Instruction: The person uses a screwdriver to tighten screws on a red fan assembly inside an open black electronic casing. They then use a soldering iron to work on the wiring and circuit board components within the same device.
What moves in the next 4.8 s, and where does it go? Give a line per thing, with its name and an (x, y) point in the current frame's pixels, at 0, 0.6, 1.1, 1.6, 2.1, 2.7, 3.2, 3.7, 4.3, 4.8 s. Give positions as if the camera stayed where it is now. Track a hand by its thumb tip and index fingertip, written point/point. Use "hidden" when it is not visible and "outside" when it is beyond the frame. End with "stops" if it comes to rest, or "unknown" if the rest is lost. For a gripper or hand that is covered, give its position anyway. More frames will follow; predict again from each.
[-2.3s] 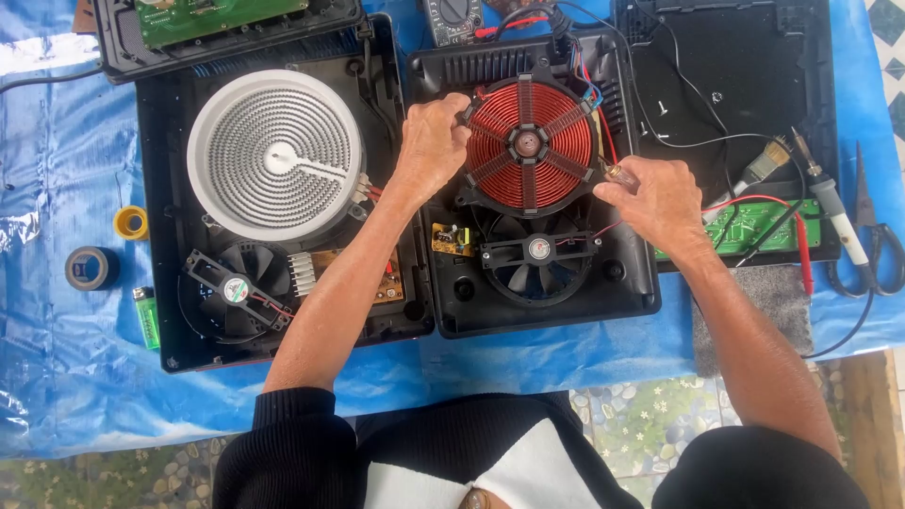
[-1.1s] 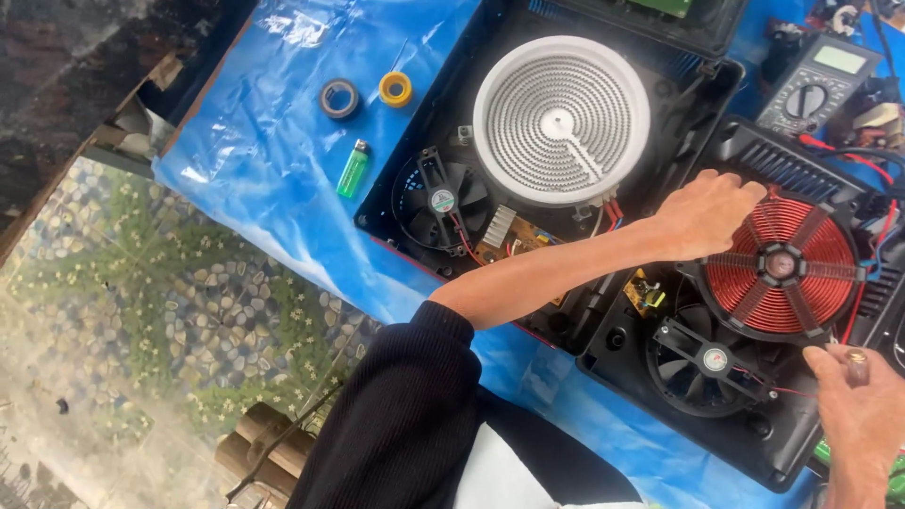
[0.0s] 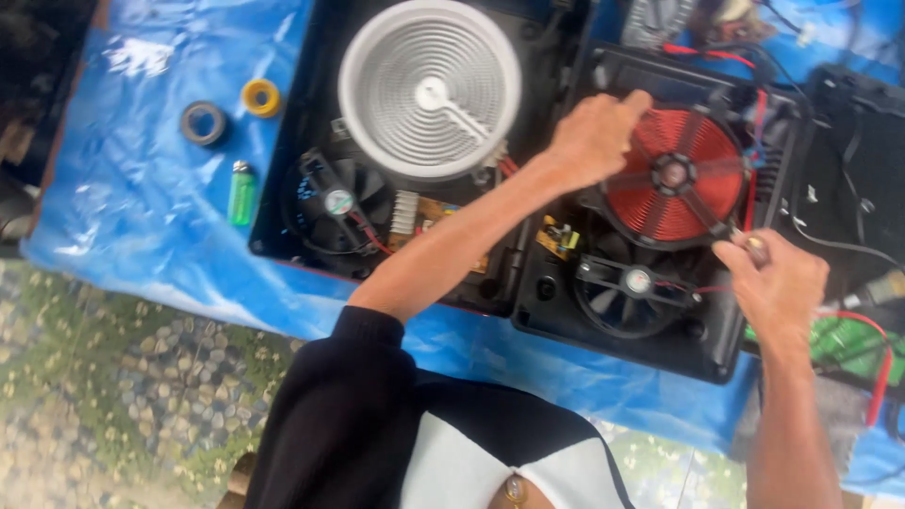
clear-handled tester screwdriver: (758, 250) (745, 242) (739, 240) (738, 236) (736, 235) (737, 228) (775, 143) (706, 120) (715, 120) (766, 100)
left hand: (605, 146)/(633, 114) (602, 139)/(622, 106) (604, 142)/(618, 114) (602, 140)/(622, 104) (602, 139)/(620, 102) (684, 198)/(714, 144) (664, 241)/(693, 169) (665, 240)/(690, 169) (654, 243)/(691, 169) (644, 244)/(692, 171)
right hand: (727, 247)/(741, 241) (723, 242)/(734, 235) (718, 243)/(728, 243) (720, 239)/(731, 242) (721, 239)/(730, 240) (725, 236)/(738, 238) (770, 144)/(769, 128) (706, 118)/(714, 105) (715, 118)/(714, 107) (755, 92)/(747, 85)

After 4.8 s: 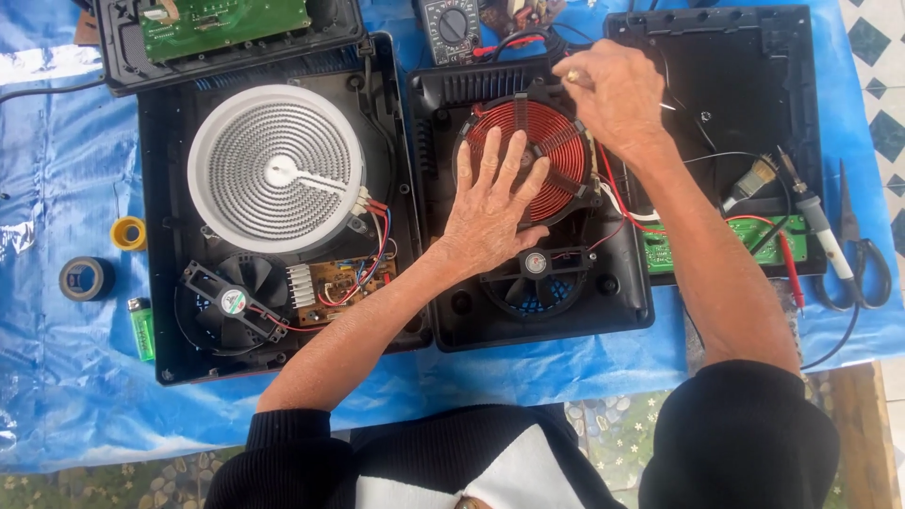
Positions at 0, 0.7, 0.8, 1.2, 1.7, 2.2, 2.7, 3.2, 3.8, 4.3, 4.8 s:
red copper induction coil: (523, 158) (523, 162) (519, 161) (519, 166) (523, 165) (522, 164) (524, 164) (521, 166) (520, 168) (523, 173) (516, 177)
clear-handled tester screwdriver: (581, 79) (540, 82) (536, 83) (531, 81) (554, 68) (669, 113) (661, 117) (607, 57) (542, 65) (564, 55) (556, 61)
left hand: (543, 233)/(547, 158) (535, 236)/(541, 158) (532, 238)/(541, 159) (529, 238)/(540, 161) (528, 240)/(543, 162) (530, 242)/(544, 164) (531, 242)/(547, 163) (524, 244)/(544, 168) (522, 245)/(540, 172) (546, 216)/(540, 160) (526, 98)/(526, 104)
right hand: (570, 76)/(561, 73) (543, 78)/(541, 85) (535, 80)/(541, 84) (532, 83)/(539, 84) (543, 78)/(548, 70) (662, 125)/(667, 118) (668, 124)/(670, 119) (591, 70)/(591, 73) (538, 81)/(542, 80) (558, 61)/(567, 66) (558, 75)/(564, 81)

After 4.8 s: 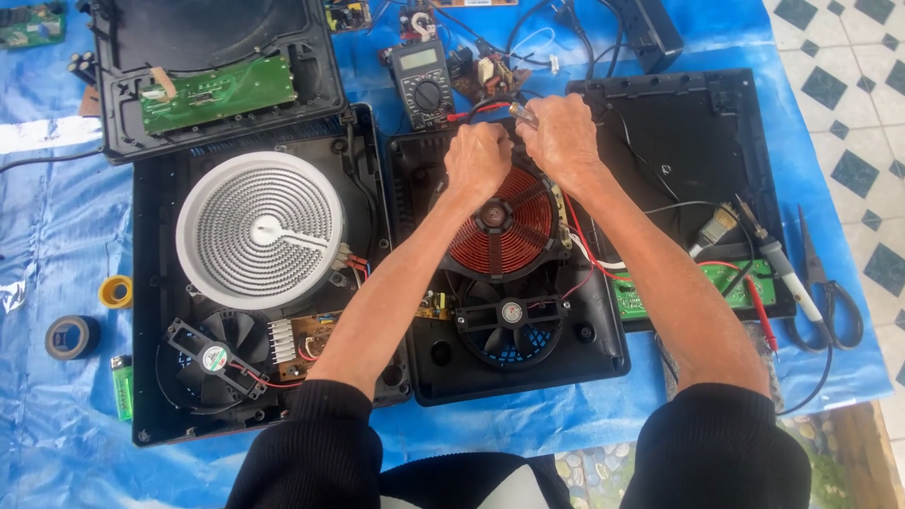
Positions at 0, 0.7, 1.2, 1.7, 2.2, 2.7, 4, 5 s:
clear-handled tester screwdriver: (525, 115) (520, 112) (521, 111) (524, 111) (512, 123) (511, 134) (506, 127) (640, 155)
left hand: (500, 146)/(501, 152) (499, 140)/(506, 142) (497, 140)/(510, 138) (496, 139)/(513, 138) (498, 140)/(512, 139) (494, 139)/(509, 137) (487, 145)/(506, 134) (538, 277)/(533, 189)
right hand: (526, 126)/(532, 131) (519, 127)/(519, 124) (518, 130)/(520, 126) (520, 142)/(515, 135) (524, 131)/(525, 129) (521, 128)/(522, 133) (518, 136)/(524, 135) (630, 163)/(634, 162)

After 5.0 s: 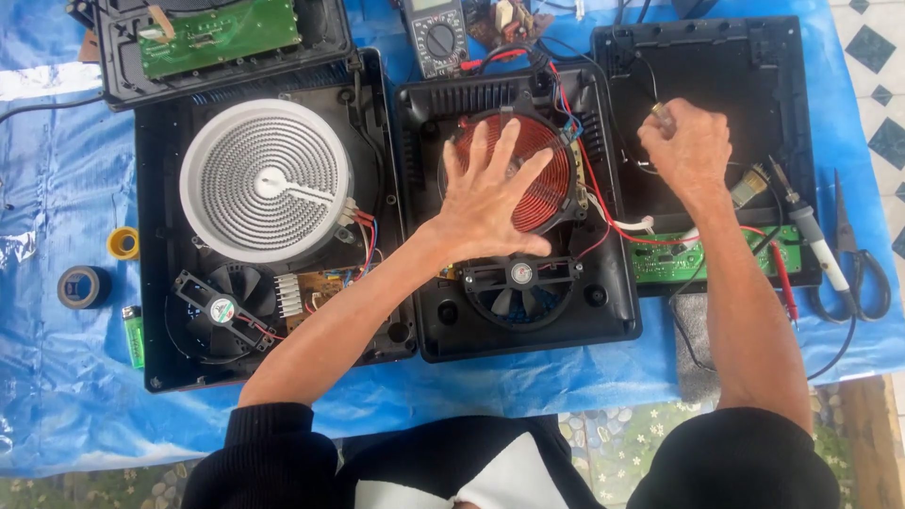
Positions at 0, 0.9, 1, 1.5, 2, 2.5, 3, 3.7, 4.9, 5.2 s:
red copper induction coil: (511, 171) (502, 171) (502, 169) (496, 151) (493, 129) (481, 140) (493, 158) (499, 170) stops
clear-handled tester screwdriver: (663, 119) (583, 181) (587, 177) (621, 162) (589, 107) (583, 110) (599, 155) (601, 158) (605, 160) (599, 170)
left hand: (544, 249)/(542, 155) (494, 247)/(490, 147) (494, 245)/(489, 146) (488, 221)/(477, 146) (462, 170)/(450, 144) (457, 183)/(448, 151) (465, 195)/(484, 165) (470, 209)/(489, 180) (451, 167)/(451, 133) (446, 165)/(453, 126)
right hand: (651, 128)/(656, 127) (561, 196)/(573, 197) (563, 192)/(575, 194) (593, 166)/(580, 166) (560, 125)/(555, 117) (560, 119)/(561, 131) (567, 159)/(579, 165) (568, 167)/(581, 169) (582, 180)/(580, 161) (574, 193)/(575, 175)

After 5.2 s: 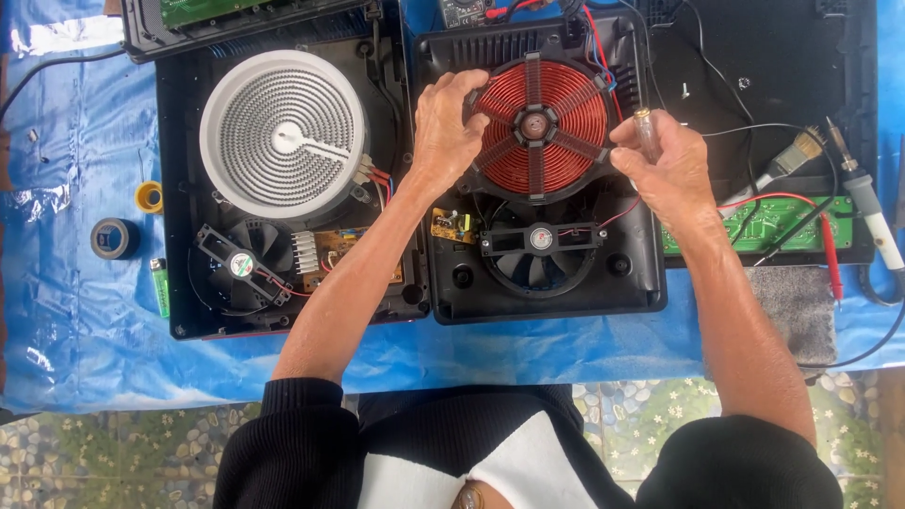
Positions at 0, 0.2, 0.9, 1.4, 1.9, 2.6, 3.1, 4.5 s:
clear-handled tester screwdriver: (646, 134) (638, 140) (625, 162) (615, 169) (612, 168) (630, 135) (559, 37) (565, 24)
left hand: (477, 124)/(487, 80) (477, 120)/(489, 77) (491, 111)/(493, 88) (484, 107)/(484, 81) (484, 108)/(487, 91) (480, 113)/(483, 91) (476, 116)/(480, 95) (475, 126)/(480, 106)
right hand: (615, 160)/(619, 139) (614, 166)/(613, 147) (612, 184)/(624, 148) (611, 182)/(616, 157) (612, 184)/(610, 154) (617, 144)/(622, 131) (562, 45)/(571, 45) (563, 57)/(578, 26)

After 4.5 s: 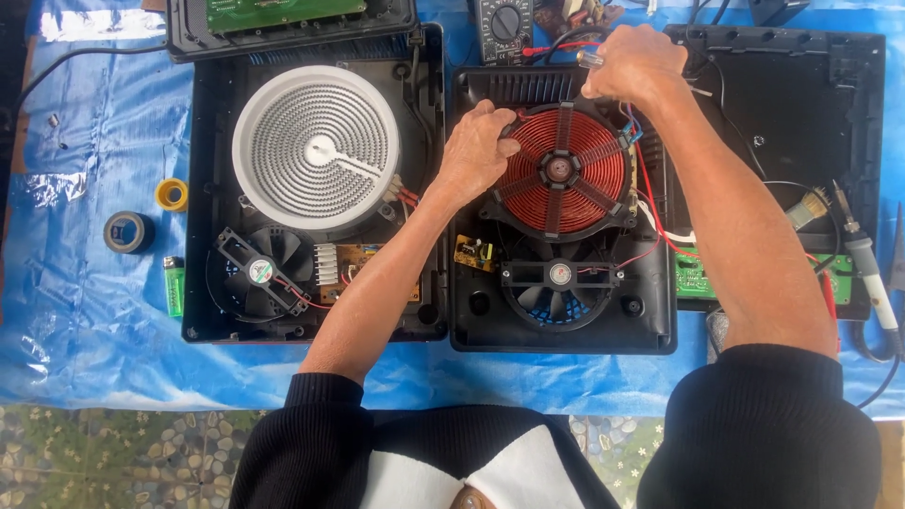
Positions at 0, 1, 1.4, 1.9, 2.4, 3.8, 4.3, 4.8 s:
clear-handled tester screwdriver: (593, 59) (594, 57) (595, 58) (591, 60) (589, 57) (661, 62) (738, 136) (723, 135)
left hand: (504, 148)/(510, 130) (508, 144)/(510, 127) (509, 142)/(513, 120) (509, 141)/(513, 121) (602, 200)/(589, 136) (614, 180)/(601, 116) stops
right hand: (588, 90)/(605, 63) (589, 90)/(598, 76) (602, 81)/(608, 76) (599, 83)/(607, 77) (598, 83)/(604, 76) (646, 89)/(649, 83) (731, 147)/(739, 140) (721, 145)/(725, 142)

